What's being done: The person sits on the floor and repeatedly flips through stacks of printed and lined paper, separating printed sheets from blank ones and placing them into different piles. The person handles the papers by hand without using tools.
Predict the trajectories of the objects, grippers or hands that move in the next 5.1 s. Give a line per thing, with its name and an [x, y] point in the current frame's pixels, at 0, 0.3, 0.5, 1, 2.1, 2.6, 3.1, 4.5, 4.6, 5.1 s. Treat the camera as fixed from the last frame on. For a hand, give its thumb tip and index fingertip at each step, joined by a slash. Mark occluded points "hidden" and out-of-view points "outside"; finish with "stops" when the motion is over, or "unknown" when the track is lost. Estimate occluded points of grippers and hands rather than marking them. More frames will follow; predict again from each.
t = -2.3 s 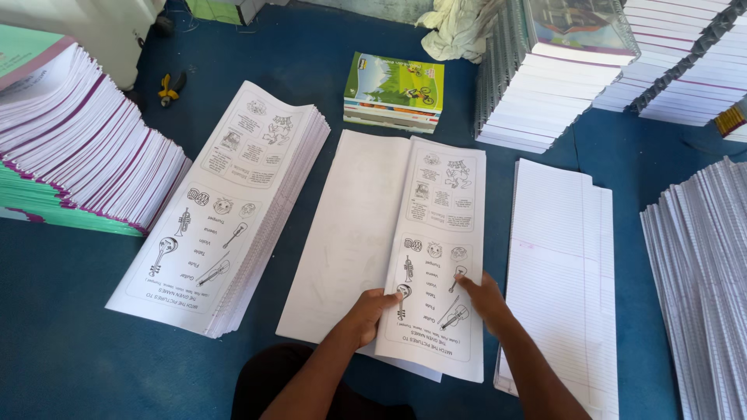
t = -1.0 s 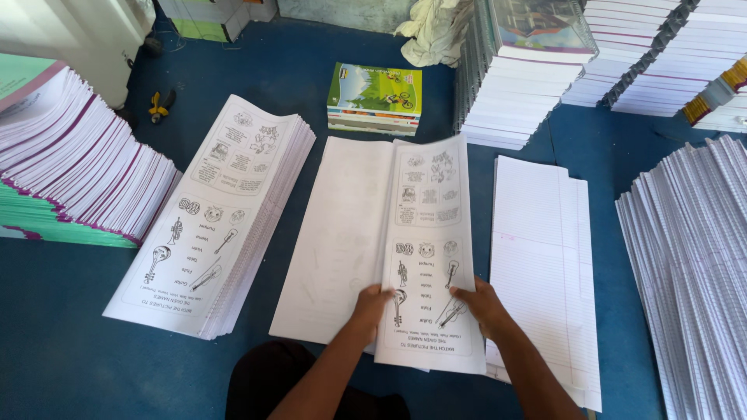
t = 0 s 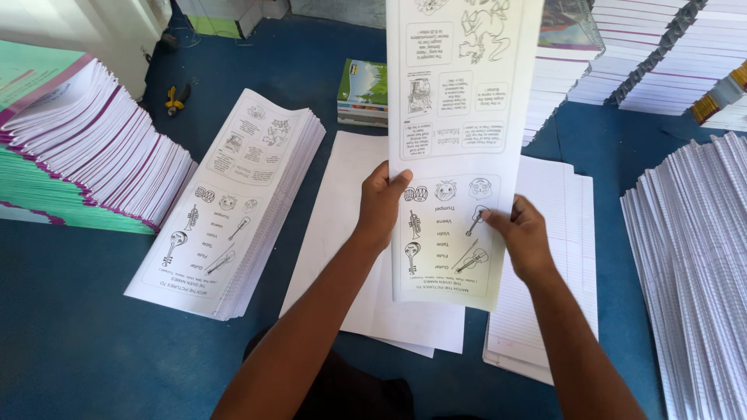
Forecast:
folded printed worksheet bundle: [455, 146] [466, 162] [466, 166] [469, 177] [468, 173] [466, 175] [427, 115] [222, 183] [223, 187] [227, 188]
left hand: [409, 172]/[416, 167] [411, 184]/[416, 177] [409, 189]/[415, 187] [408, 202]/[415, 198] [399, 215]/[398, 212] [400, 219]/[402, 217] [357, 166]/[356, 173] [165, 200]/[165, 206] [168, 202]/[169, 208] [178, 202]/[173, 205]
right hand: [485, 213]/[488, 205] [495, 193]/[499, 177] [493, 199]/[497, 182] [488, 207]/[491, 192] [482, 210]/[485, 196] [487, 222]/[487, 234] [447, 192]/[446, 200] [237, 218]/[240, 223] [238, 220]/[241, 224] [235, 219]/[247, 210]

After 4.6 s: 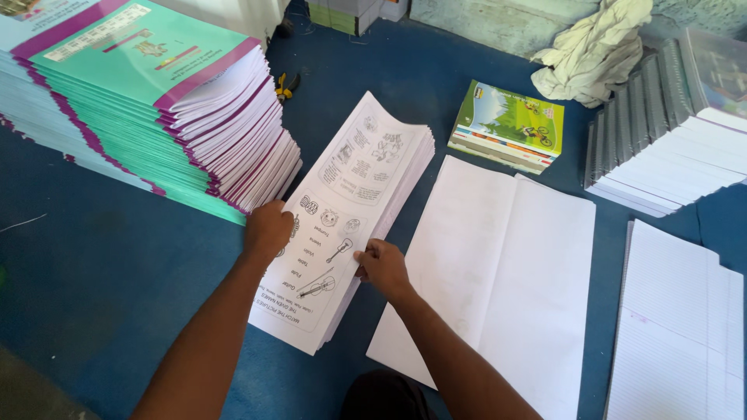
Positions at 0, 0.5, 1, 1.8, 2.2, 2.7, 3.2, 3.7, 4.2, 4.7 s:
folded set of lined sheets: [675, 330] [675, 330] [675, 330] [675, 330] [675, 330] [675, 330] [675, 330] [659, 344] [689, 341] [706, 343]
left hand: [286, 214]/[284, 219] [294, 215]/[286, 215] [298, 220]/[288, 216] [429, 258]/[431, 241] [457, 328]/[455, 314] [455, 345]/[453, 327] [453, 343]/[450, 327] [501, 364]/[509, 348] [633, 406]/[622, 416] [644, 405]/[641, 405]
right hand: [357, 253]/[357, 257] [356, 252]/[365, 241] [351, 257]/[386, 237] [469, 284]/[484, 269] [526, 351]/[535, 336] [617, 403]/[617, 388] outside outside outside outside

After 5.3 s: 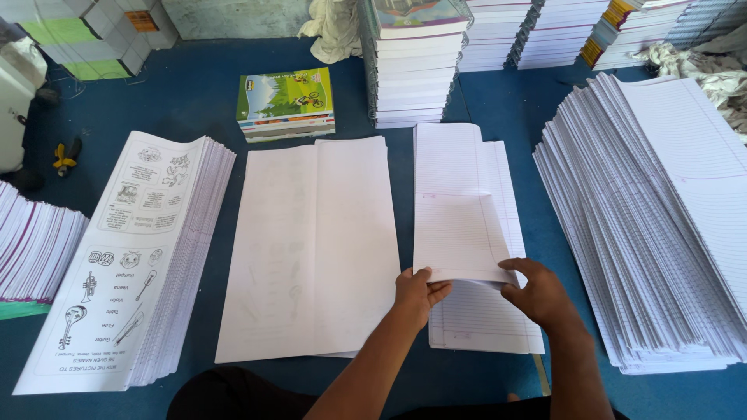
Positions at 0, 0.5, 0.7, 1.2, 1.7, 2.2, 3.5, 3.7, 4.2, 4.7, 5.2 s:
folded set of lined sheets: [455, 203] [455, 201] [454, 202] [485, 210] [497, 215] [485, 233] [510, 236] stops
folded lined paper bundle: [700, 175] [700, 175] [700, 175] [700, 175] [700, 175] [700, 175] [700, 175] [700, 175] [700, 175] [700, 175] [734, 186]
left hand: [427, 268]/[434, 268] [431, 267]/[433, 268] [420, 260]/[434, 269] [427, 283]/[430, 282] [424, 292]/[427, 288] [418, 313]/[419, 307] [445, 342]/[440, 325] stops
right hand: [501, 293]/[504, 266] [472, 277]/[477, 248] [481, 265]/[479, 247] [548, 258]/[547, 255] [562, 291]/[565, 290] [545, 309]/[540, 319] [547, 267]/[562, 261] [582, 247]/[599, 239] [658, 235]/[742, 222] [669, 243]/[700, 257] [705, 250]/[703, 266]

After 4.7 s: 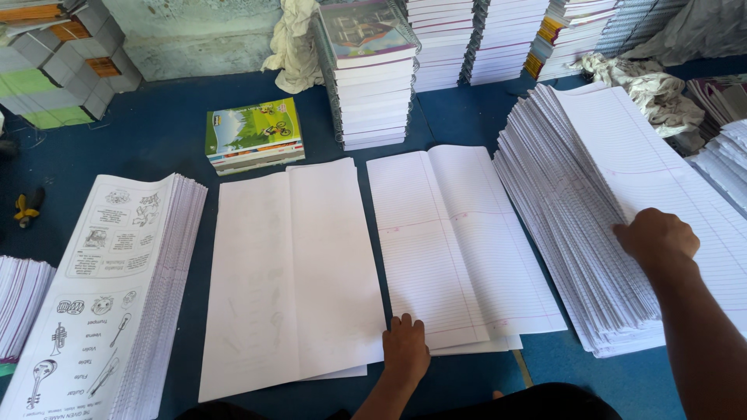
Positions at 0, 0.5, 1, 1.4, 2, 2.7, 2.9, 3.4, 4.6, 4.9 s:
folded lined paper bundle: [651, 176] [652, 173] [644, 174] [644, 177] [586, 148] [488, 221] [485, 230] stops
left hand: [420, 346]/[417, 338] [422, 346]/[419, 338] [423, 347]/[420, 338] [423, 348]/[419, 338] [423, 348]/[419, 336] [414, 337]/[414, 332] [408, 333]/[408, 327] [399, 318]/[383, 307] [401, 305]/[394, 307] [396, 301]/[395, 313]
right hand: [612, 230]/[640, 239] [639, 231]/[641, 247] [617, 233]/[635, 226] [631, 225]/[637, 234] [604, 158]/[621, 140] [511, 229]/[518, 216] [509, 234]/[516, 217] [512, 233]/[523, 219] stops

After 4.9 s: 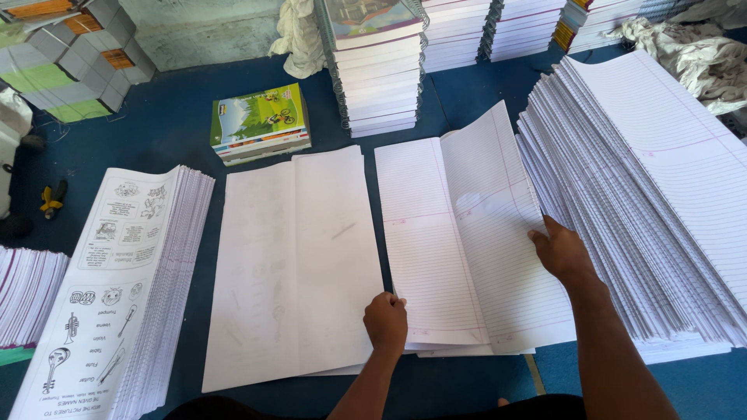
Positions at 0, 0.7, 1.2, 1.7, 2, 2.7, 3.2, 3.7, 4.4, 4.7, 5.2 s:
folded lined paper bundle: [504, 228] [504, 228] [503, 230] [495, 226] [491, 223] [489, 228] [502, 226] [488, 230] stops
left hand: [402, 299]/[401, 312] [410, 303]/[404, 311] [398, 296]/[391, 307] [387, 293]/[376, 302] [388, 292]/[377, 303] [416, 278]/[401, 286] [488, 281]/[482, 284] [522, 290]/[513, 298] [444, 295]/[434, 292] [443, 297]/[441, 296] [458, 301]/[454, 298]
right hand: [532, 232]/[545, 220] [531, 233]/[542, 221] [530, 233]/[547, 218] [522, 230]/[536, 220] [518, 230]/[538, 217] [515, 233]/[530, 224] [518, 240]/[523, 240] [511, 240]/[523, 244] [512, 250]/[518, 253] [513, 251]/[519, 254] [510, 252]/[523, 249]

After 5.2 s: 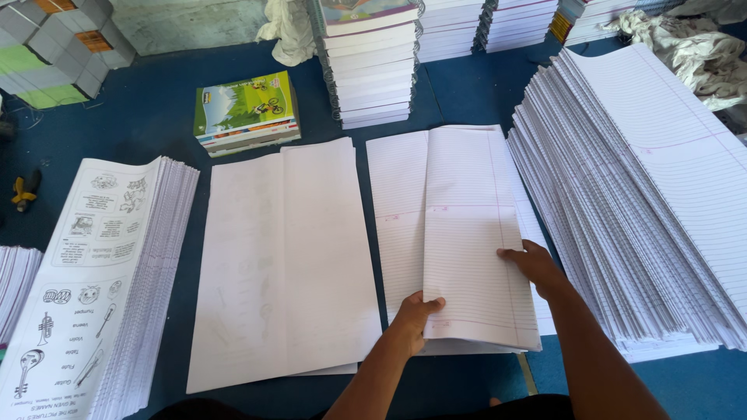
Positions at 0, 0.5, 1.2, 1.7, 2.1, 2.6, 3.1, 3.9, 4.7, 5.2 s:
folded lined paper bundle: [474, 230] [470, 227] [473, 225] [435, 218] [357, 220] [318, 240] [327, 241] stops
left hand: [446, 300]/[442, 296] [444, 298]/[441, 295] [374, 298]/[377, 296] [243, 302]/[246, 303] [207, 315]/[197, 319] [210, 319]/[197, 318] [202, 321]/[191, 321] [202, 320]/[194, 326] [213, 323]/[200, 327] [212, 318]/[185, 308]
right hand: [499, 250]/[512, 246] [500, 251]/[515, 260] [505, 247]/[512, 243] [465, 239]/[474, 230] [382, 241]/[391, 231] [342, 261]/[352, 252] [349, 265]/[363, 263] stops

